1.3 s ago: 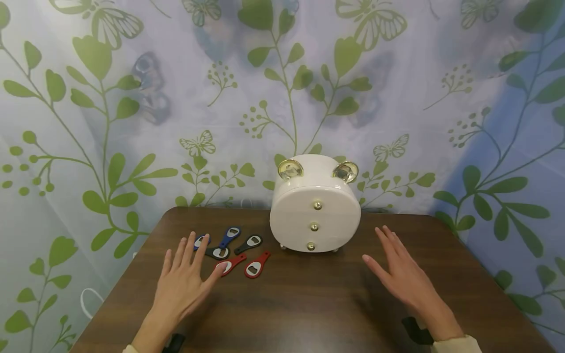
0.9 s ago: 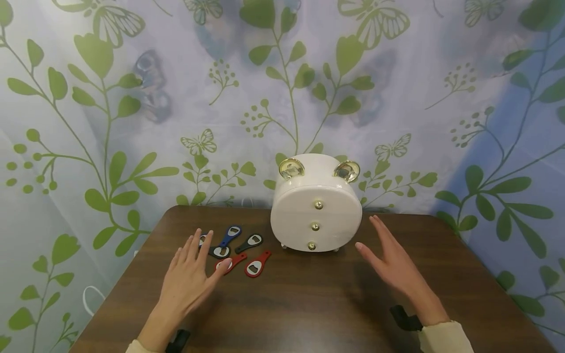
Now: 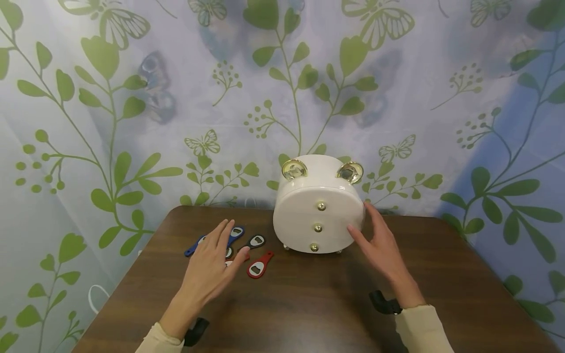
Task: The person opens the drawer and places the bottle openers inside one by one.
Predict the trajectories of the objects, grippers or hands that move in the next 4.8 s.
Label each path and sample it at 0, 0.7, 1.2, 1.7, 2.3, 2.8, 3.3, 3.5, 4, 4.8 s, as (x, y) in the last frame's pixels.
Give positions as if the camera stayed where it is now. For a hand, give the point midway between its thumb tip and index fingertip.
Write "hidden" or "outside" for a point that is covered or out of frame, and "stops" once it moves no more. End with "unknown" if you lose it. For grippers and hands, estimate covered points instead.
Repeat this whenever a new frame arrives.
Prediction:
left hand: (244, 236) (271, 223) (290, 221) (311, 219) (323, 214) (327, 212) (329, 210) (329, 209) (328, 213) (330, 224)

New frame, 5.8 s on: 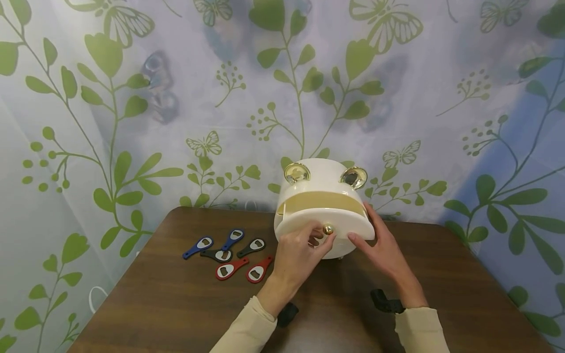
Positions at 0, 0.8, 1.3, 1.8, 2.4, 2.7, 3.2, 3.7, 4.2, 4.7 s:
blue bottle opener: (234, 239) (234, 239) (234, 239) (234, 239) (234, 239) (234, 239) (234, 239) (233, 237) (234, 237) (234, 222)
left hand: (332, 236) (306, 223) (279, 212) (244, 215) (232, 226) (230, 230) (231, 238) (232, 242) (233, 240) (233, 224)

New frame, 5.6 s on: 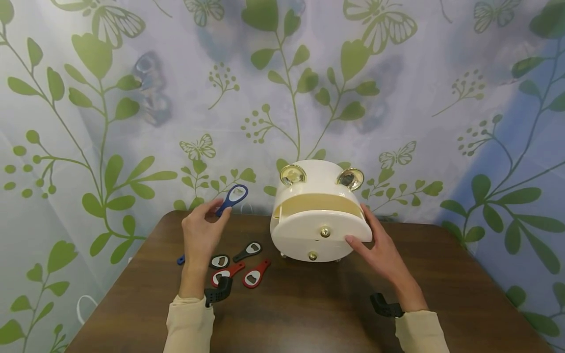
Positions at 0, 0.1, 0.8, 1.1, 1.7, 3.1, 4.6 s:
blue bottle opener: (232, 199) (234, 198) (256, 199) (268, 201) (282, 207) hidden hidden
left hand: (229, 205) (231, 204) (253, 206) (264, 208) (279, 214) (287, 213) (284, 216)

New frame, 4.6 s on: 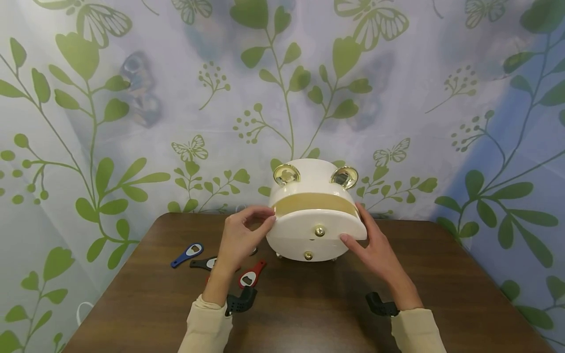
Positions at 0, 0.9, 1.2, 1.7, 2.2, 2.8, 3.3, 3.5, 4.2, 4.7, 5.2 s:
blue bottle opener: (188, 255) (188, 255) (188, 255) (188, 255) (188, 255) (188, 255) (188, 255) (192, 244) (192, 246) (195, 245) (198, 243)
left hand: (278, 216) (239, 212) (227, 213) (215, 219) (205, 228) (198, 236) (197, 241) (198, 241) (199, 245) stops

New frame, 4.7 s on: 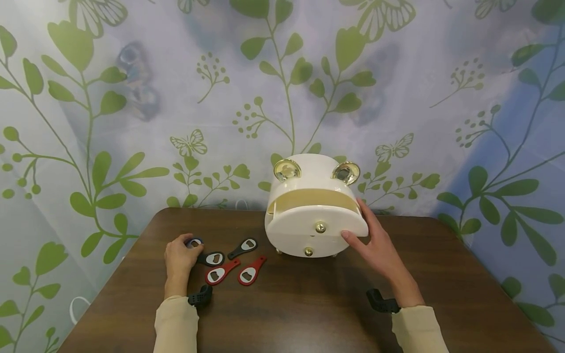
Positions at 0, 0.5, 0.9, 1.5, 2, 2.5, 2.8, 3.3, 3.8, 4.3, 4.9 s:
blue bottle opener: (192, 244) (195, 243) (198, 239) (200, 232) (202, 224) (206, 219) (217, 216) (249, 211) (266, 206) (280, 201) (291, 196)
left hand: (199, 241) (200, 241) (201, 235) (202, 224) (202, 214) (206, 207) (216, 203) (228, 199) (235, 196) (251, 193) (272, 192)

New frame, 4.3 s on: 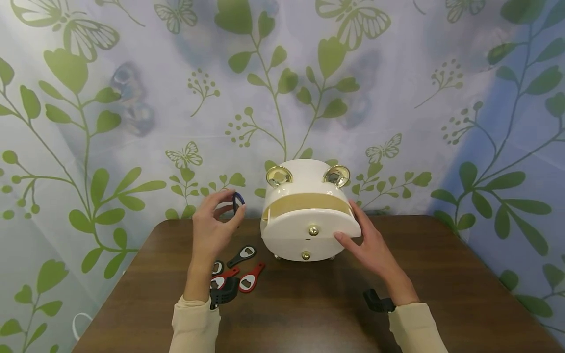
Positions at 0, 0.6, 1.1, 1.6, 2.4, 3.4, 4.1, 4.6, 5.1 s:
blue bottle opener: (237, 202) (255, 199) (270, 197) (281, 198) (291, 201) hidden hidden hidden hidden
left hand: (244, 200) (264, 198) (280, 194) (290, 193) (302, 197) (298, 198) (291, 200) (284, 204) (278, 208)

